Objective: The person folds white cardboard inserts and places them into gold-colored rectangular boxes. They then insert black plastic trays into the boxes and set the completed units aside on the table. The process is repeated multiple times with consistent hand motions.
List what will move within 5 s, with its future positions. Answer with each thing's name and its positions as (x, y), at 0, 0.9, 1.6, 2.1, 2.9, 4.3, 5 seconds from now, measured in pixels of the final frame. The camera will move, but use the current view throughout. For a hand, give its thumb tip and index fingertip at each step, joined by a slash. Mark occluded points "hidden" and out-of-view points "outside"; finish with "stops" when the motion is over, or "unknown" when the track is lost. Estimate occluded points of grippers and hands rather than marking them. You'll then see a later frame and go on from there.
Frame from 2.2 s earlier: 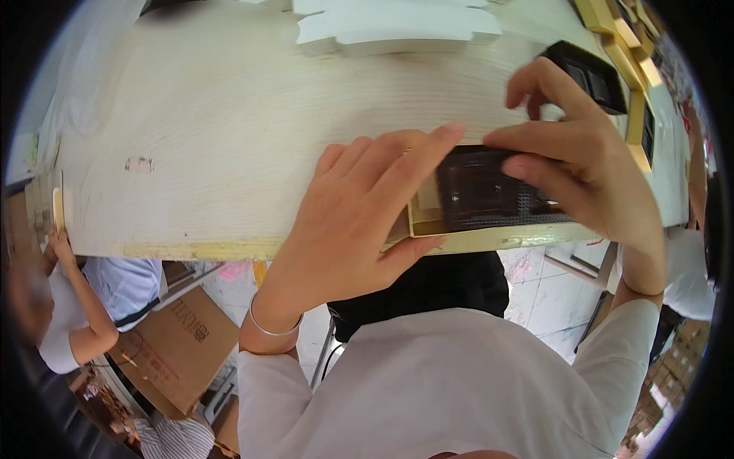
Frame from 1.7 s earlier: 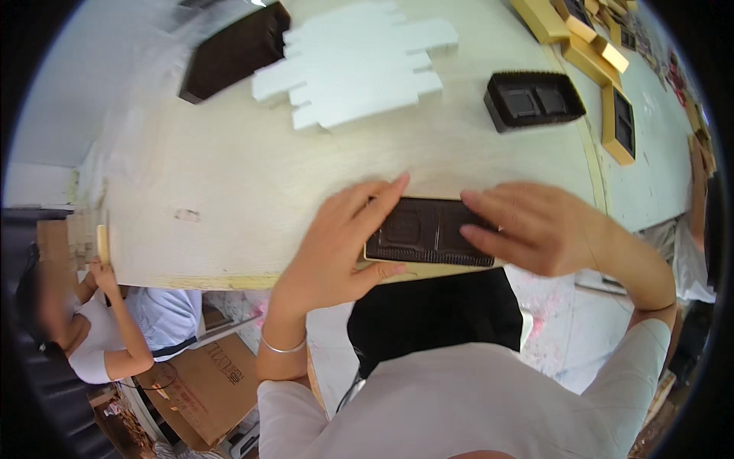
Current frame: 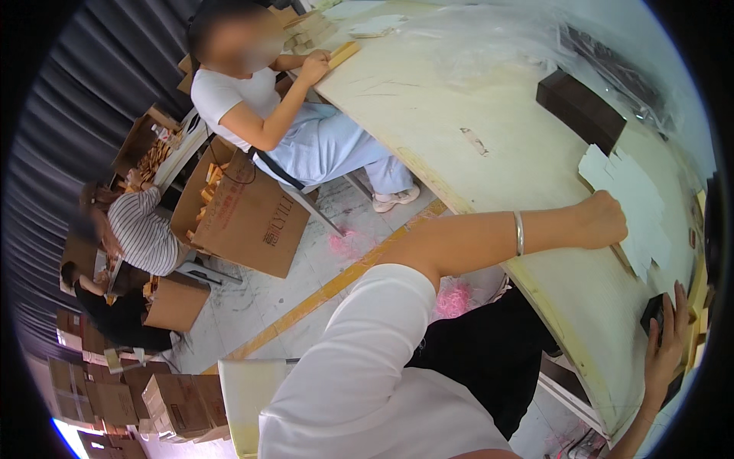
gold and white folding box: (631, 212) (589, 307) (566, 335) (575, 332) (577, 331) (609, 333) (605, 325)
stack of black plastic trays: (655, 316) (660, 329) stops
left hand: (603, 242)/(597, 236) (536, 336)/(548, 320) (555, 312)/(568, 302) (571, 300)/(591, 295) (555, 317)/(589, 311) (568, 367)/(586, 345) (565, 355)/(570, 345)
right hand: (663, 321)/(669, 295) (557, 362)/(571, 348) (551, 390)/(588, 347) (564, 363)/(574, 355) (530, 371)/(554, 360) (566, 376)/(585, 363) (569, 362)/(575, 361)

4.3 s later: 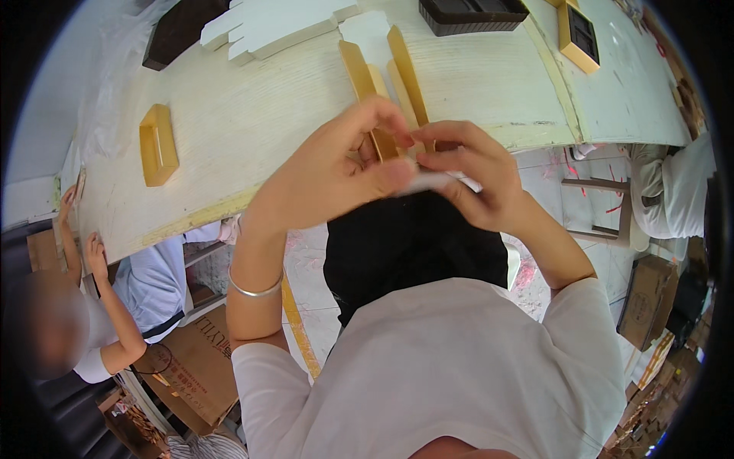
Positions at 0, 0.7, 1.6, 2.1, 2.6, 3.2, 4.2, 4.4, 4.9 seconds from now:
gold and white folding box: (390, 103) (385, 102) (354, 113) (346, 113) (329, 116) (322, 108) (345, 101) (366, 100) (361, 124)
black plastic tray: hidden hidden hidden hidden hidden hidden (496, 4) (496, 12) (421, 96)
left hand: (412, 180)/(402, 137) (404, 169)/(390, 159) (363, 193)/(349, 162) (357, 191)/(344, 162) (366, 169)/(354, 164) (350, 152)/(323, 120) (321, 157)/(298, 77) (343, 152)/(323, 80) (367, 159)/(335, 63)
right hand: (431, 182)/(422, 153) (419, 167)/(421, 159) (423, 152)/(379, 125) (410, 160)/(405, 140) (424, 190)/(386, 173) (368, 154)/(350, 120) (523, 37)/(505, 14) (509, 34)/(511, 26) (387, 62)/(379, 60)

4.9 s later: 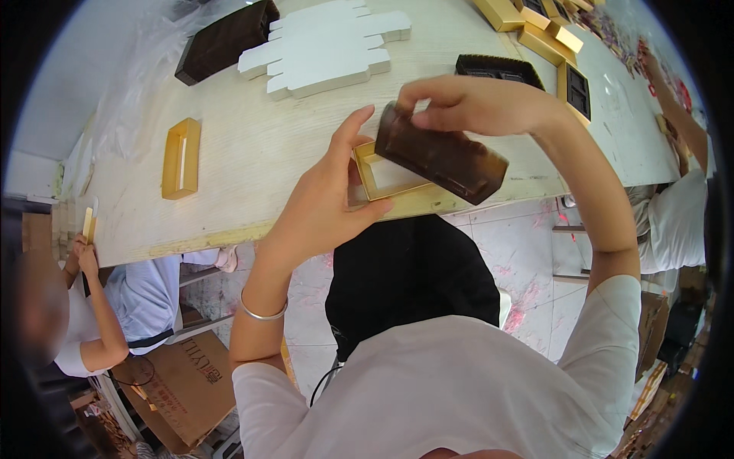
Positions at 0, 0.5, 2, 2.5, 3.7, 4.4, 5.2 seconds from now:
gold and white folding box: (388, 172) (415, 150) (383, 188) (375, 184) hidden hidden hidden
black plastic tray: (440, 153) (380, 119) (386, 178) (377, 176) hidden hidden hidden
gold and white folding box: hidden hidden hidden hidden (326, 39) (361, 55) (402, 161)
stack of black plastic trays: (500, 70) (500, 70) (500, 70) (500, 70) (500, 70) (474, 40) (475, 39)
left hand: (389, 204)/(371, 114) (399, 182)/(378, 131) (352, 211)/(372, 135) (349, 210)/(370, 131) (314, 96)/(313, 62) (306, 111)/(316, 96) (397, 233)/(390, 212)
right hand: (417, 119)/(407, 116) (469, 108)/(421, 45) (454, 198)/(433, 184) (435, 190)/(401, 178) (605, 70)/(615, 39) (481, 64)/(472, 38) (432, 229)/(436, 212)

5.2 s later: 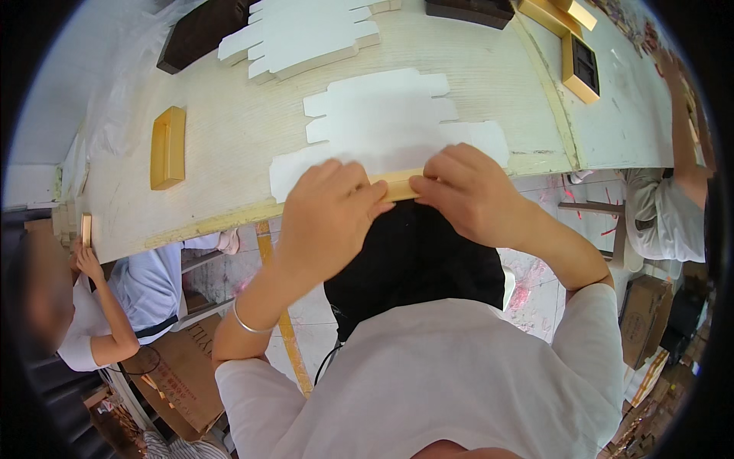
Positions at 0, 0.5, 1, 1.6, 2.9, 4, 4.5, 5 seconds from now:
gold and white folding box: (388, 135) (373, 166) (373, 163) (375, 163) (434, 100) (422, 113) (414, 130) (430, 125)
left hand: (386, 212)/(377, 190) (338, 180)/(333, 160) (350, 128)/(366, 96) (355, 139)/(381, 105) (453, 176)/(439, 150) (435, 178)/(426, 128) (426, 205)/(417, 182) (395, 204)/(401, 192)
right hand: (423, 207)/(427, 188) (406, 263)/(377, 221) (383, 200)/(402, 179) (383, 175)/(385, 169) (465, 150)/(454, 137) (455, 181)/(456, 145) (446, 216)/(444, 190) (443, 222)/(430, 199)

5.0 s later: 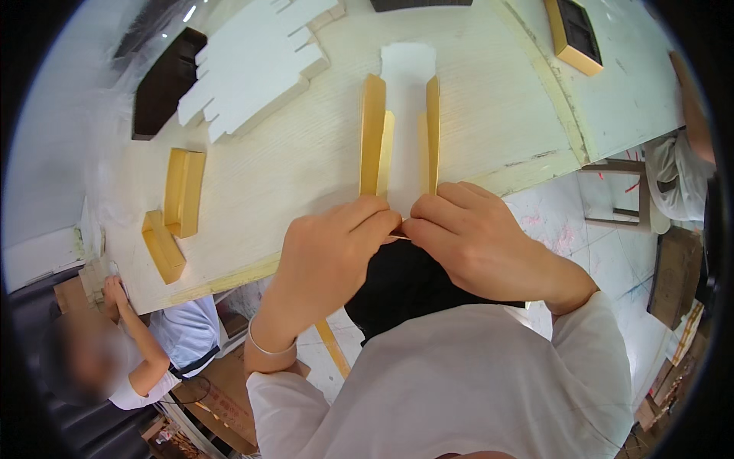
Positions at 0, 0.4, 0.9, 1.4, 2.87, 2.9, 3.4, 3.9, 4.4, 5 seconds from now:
gold and white folding box: (401, 147) (404, 119) (353, 138) (365, 183) (342, 172) (343, 169) (360, 172) (371, 172) (373, 174) (386, 205)
black plastic tray: hidden hidden hidden hidden hidden hidden outside outside (421, 25) (381, 196)
left hand: (379, 240)/(382, 228) (377, 216)/(385, 172) (288, 199)/(304, 162) (361, 248)/(353, 226) (381, 234)/(363, 228) (382, 236)/(364, 231) (371, 232)/(333, 217) (360, 221)/(308, 166) (364, 217)/(296, 142) (360, 232)/(339, 161)
right hand: (433, 251)/(413, 232) (424, 210)/(425, 204) (427, 142)/(424, 119) (425, 214)/(413, 201) (408, 230)/(384, 222) (410, 230)/(385, 222) (455, 9)/outside outside outside (479, 192)/(424, 181)

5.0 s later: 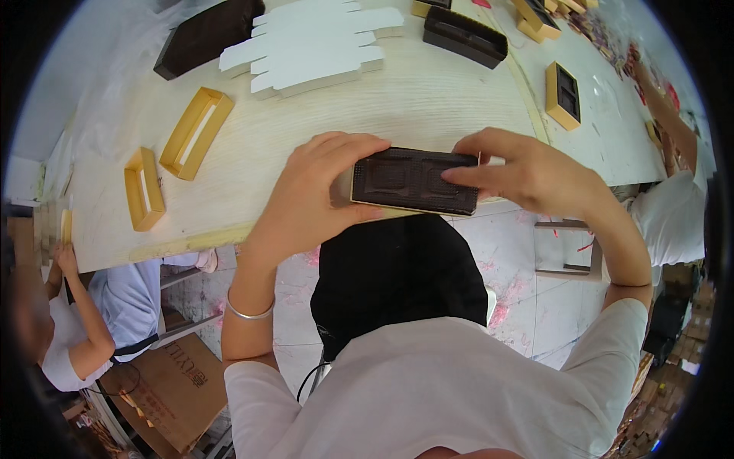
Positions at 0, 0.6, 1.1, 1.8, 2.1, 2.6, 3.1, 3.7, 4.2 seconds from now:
gold and white folding box: hidden hidden (321, 32) (399, 156) (391, 155) (628, 55) (404, 151) (400, 152) (392, 209)
flat gold and white box blank: hidden hidden hidden hidden hidden (105, 3) (312, 61) stops
left hand: (379, 214)/(382, 145) (370, 218)/(373, 147) (327, 89)/(317, 45) (388, 231)/(396, 213) (390, 210)/(413, 200) unknown
right hand: (488, 196)/(452, 176) (434, 237)/(426, 173) unknown

